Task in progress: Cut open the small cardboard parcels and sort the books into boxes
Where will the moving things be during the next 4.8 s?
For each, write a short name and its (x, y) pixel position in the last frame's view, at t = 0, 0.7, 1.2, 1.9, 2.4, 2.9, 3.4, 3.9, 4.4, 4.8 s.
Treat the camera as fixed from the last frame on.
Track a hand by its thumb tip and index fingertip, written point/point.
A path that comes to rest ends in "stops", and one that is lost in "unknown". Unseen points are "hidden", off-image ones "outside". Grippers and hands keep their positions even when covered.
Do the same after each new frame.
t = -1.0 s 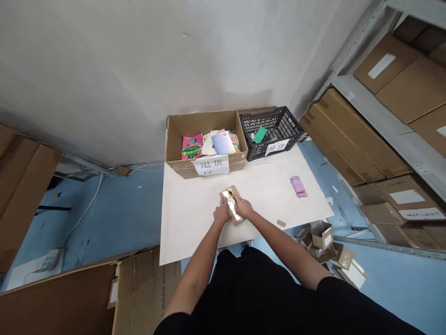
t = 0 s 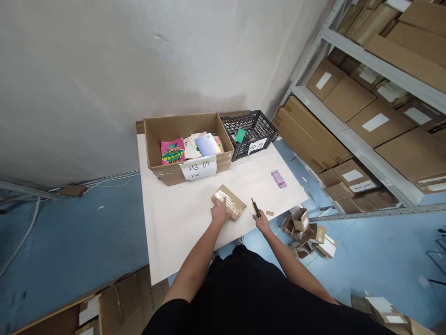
small cardboard parcel: (230, 202) (222, 203) (222, 204) (222, 204) (221, 202) (225, 207) (230, 211) stops
black and yellow utility knife: (256, 208) (246, 193) (245, 201) (250, 204) (236, 189) (242, 204) (247, 188) (251, 203) (253, 204) (256, 210)
left hand: (232, 214)/(224, 198) (230, 215)/(225, 202) (231, 219)/(225, 204) (229, 217)/(226, 202) (217, 217)/(212, 209) (221, 217)/(227, 200) (232, 219)/(227, 208) stops
right hand: (254, 216)/(256, 209) (244, 193)/(245, 196) (241, 199)/(245, 204) (246, 204)/(250, 209) (229, 196)/(235, 193) (237, 207)/(243, 205) (243, 189)/(245, 193) (248, 203)/(253, 210) (249, 204)/(254, 211) (252, 211)/(258, 216)

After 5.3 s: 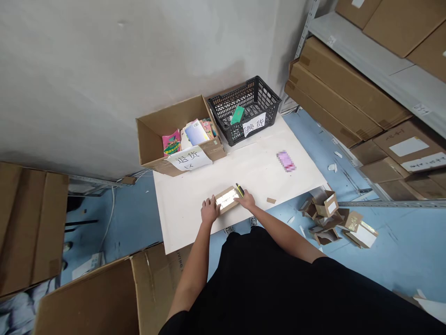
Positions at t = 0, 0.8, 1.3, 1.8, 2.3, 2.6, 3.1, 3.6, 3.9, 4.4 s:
small cardboard parcel: (226, 199) (226, 198) (205, 208) (192, 214) (202, 210) (209, 205) (206, 205) (209, 203) (208, 202) (204, 203)
black and yellow utility knife: (240, 191) (237, 192) (221, 202) (201, 211) (215, 208) (204, 193) (206, 196) (228, 226) (227, 202) (223, 188)
left hand: (219, 204)/(213, 196) (215, 217)/(219, 204) (197, 229)/(202, 212) (185, 223)/(181, 205) (201, 219)/(193, 198) (211, 212)/(202, 193) (209, 212)/(200, 193) (209, 211)/(200, 192) (210, 210)/(202, 195) (210, 214)/(199, 204)
right hand: (233, 199)/(241, 195) (233, 188)/(235, 192) (217, 197)/(219, 202) (194, 208)/(199, 211) (209, 206)/(212, 205) (206, 198)/(203, 190) (206, 207)/(203, 193) (229, 231)/(227, 220) (221, 208)/(231, 197) (213, 200)/(226, 185)

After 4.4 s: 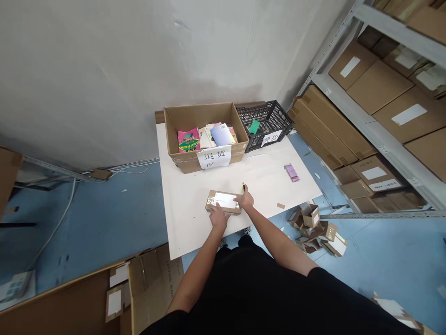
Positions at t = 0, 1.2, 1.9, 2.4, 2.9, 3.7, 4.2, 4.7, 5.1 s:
small cardboard parcel: (224, 202) (227, 200) (225, 197) (229, 200) (231, 196) (237, 194) stops
black and yellow utility knife: (244, 189) (253, 208) (248, 194) (242, 205) (250, 188) (263, 204) (262, 199) (263, 198) (265, 206)
left hand: (230, 213)/(217, 203) (229, 209)/(228, 197) (218, 210)/(215, 200) (222, 206)/(230, 193) (225, 211)/(228, 198) (242, 201)/(238, 189) stops
right hand: (234, 199)/(245, 186) (248, 206)/(251, 210) (237, 196)/(245, 195) (234, 207)/(241, 205) (240, 200)/(249, 191) (259, 197)/(259, 204) (256, 192)/(259, 200) (256, 192)/(260, 200) (256, 201)/(261, 208)

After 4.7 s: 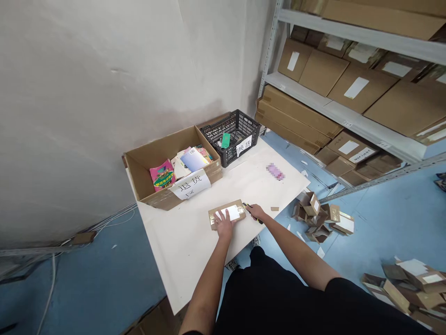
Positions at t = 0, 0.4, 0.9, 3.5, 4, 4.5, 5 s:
black and yellow utility knife: (252, 211) (256, 219) (259, 211) (262, 197) stops
left hand: (233, 220)/(226, 210) (233, 220)/(226, 210) (224, 217)/(220, 206) (224, 219)/(227, 231) (222, 223)/(221, 231) (236, 228)/(237, 231) (244, 238)/(239, 236)
right hand: (245, 206)/(251, 213) (248, 215)/(254, 221) (256, 212)/(256, 207) (240, 210)/(235, 204) (244, 209)/(241, 207) (242, 208)/(234, 208) (234, 205)/(227, 196)

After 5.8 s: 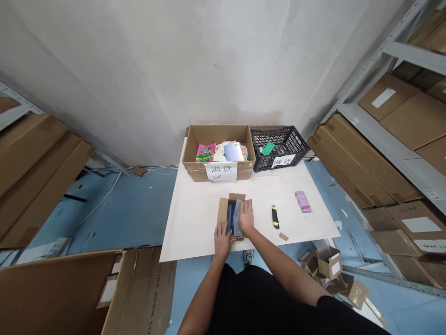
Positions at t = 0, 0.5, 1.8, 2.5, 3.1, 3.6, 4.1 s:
small cardboard parcel: (233, 216) (213, 214) (179, 214) stops
small blue book: (231, 217) (231, 217) (240, 217) (240, 222) (232, 224) (234, 218) (234, 187)
clear plastic wrap: (238, 217) (215, 211) (239, 215) (248, 216) stops
left hand: (234, 238)/(233, 234) (213, 234)/(214, 231) (180, 234)/(180, 234) (229, 232)/(229, 226) (238, 224)/(233, 226) (243, 221)/(237, 217) (244, 201)/(238, 189)
right hand: (238, 218)/(240, 205) (214, 218)/(221, 205) (243, 220)/(242, 217) (255, 222)/(257, 212) (244, 235)/(242, 218) (247, 227)/(246, 216) (264, 198)/(258, 187)

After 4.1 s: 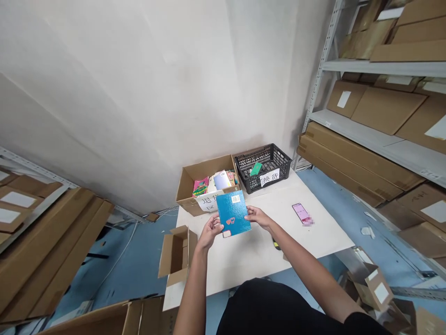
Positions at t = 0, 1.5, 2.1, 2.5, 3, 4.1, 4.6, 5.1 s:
small cardboard parcel: (178, 254) (178, 254) (178, 254) (178, 254) (178, 254) (181, 256) (193, 259) (232, 252)
small blue book: (233, 213) (219, 197) (198, 189) stops
clear plastic wrap: (245, 241) (245, 241) (245, 241) (245, 241) (245, 241) (178, 229) (195, 257) (234, 250)
left hand: (224, 225)/(222, 215) (206, 208)/(206, 197) (171, 189)/(165, 183) (186, 212)/(184, 203) (227, 267)/(230, 262) (184, 281)/(184, 271) (185, 287)/(187, 274) (215, 272)/(221, 271)

